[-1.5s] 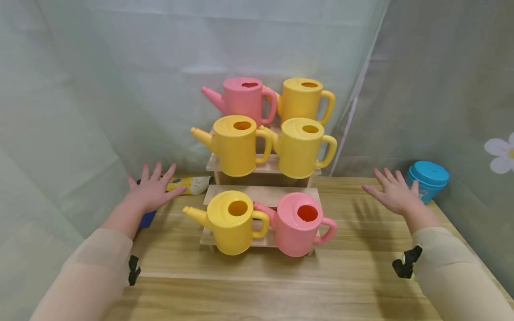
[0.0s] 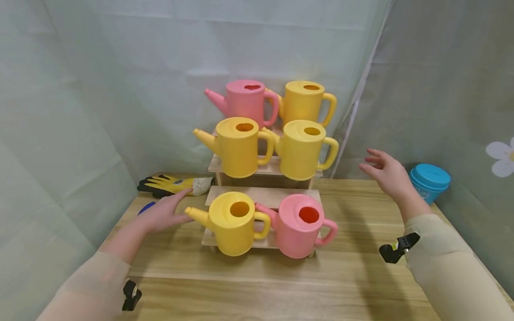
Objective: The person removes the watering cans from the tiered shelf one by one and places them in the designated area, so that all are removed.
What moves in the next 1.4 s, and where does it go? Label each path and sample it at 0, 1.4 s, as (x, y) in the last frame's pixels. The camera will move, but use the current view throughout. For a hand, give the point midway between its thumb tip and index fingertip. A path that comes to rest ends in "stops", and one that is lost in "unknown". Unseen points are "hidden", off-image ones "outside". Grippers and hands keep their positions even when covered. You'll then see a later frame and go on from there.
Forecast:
left hand: (184, 203) (199, 232)
right hand: (357, 156) (348, 124)

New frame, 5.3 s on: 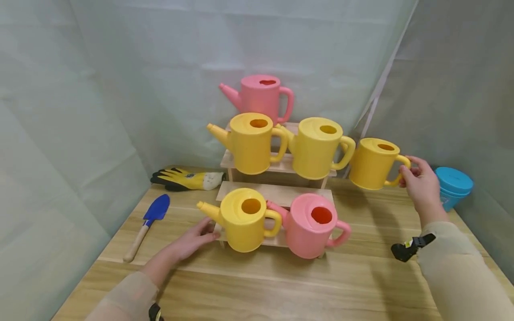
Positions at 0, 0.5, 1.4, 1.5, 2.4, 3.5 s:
yellow watering can: (374, 164) (365, 178) (353, 183) stops
right hand: (397, 161) (386, 178) (373, 184) (373, 184) (376, 184) (371, 122)

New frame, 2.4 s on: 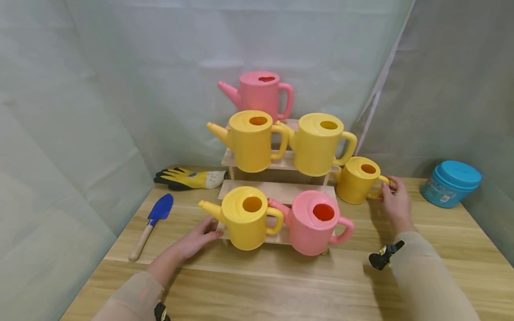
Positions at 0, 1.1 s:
right hand: (380, 179) (373, 117)

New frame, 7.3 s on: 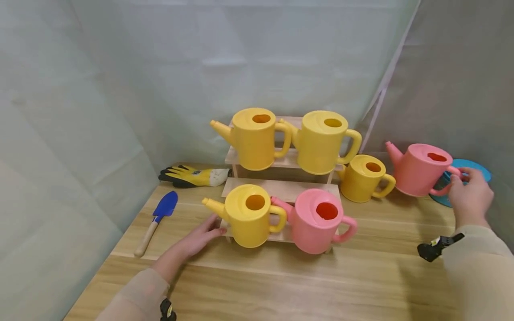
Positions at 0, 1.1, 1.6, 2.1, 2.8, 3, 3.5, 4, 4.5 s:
pink watering can: (421, 169) (411, 180) (413, 180) (406, 181) stops
right hand: (454, 172) (440, 189) (439, 185) unknown

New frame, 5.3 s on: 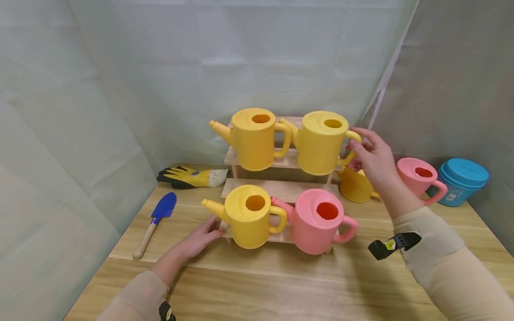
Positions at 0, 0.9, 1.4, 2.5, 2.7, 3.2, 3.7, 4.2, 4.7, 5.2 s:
pale yellow watering can: (321, 143) (335, 145) (362, 145) (388, 162) (388, 168) (390, 174) (385, 183) (377, 193) (372, 202) (369, 207)
right hand: (343, 134) (357, 135) (389, 138) (421, 161) (419, 167) (421, 175) (413, 182) (402, 192) (394, 201) (390, 208)

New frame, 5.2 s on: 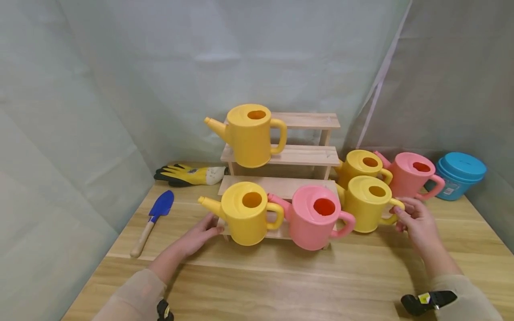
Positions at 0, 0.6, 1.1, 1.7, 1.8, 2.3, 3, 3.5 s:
right hand: (387, 203) (386, 206) (385, 206) (384, 205) (385, 204) (396, 186) (360, 161) (314, 143)

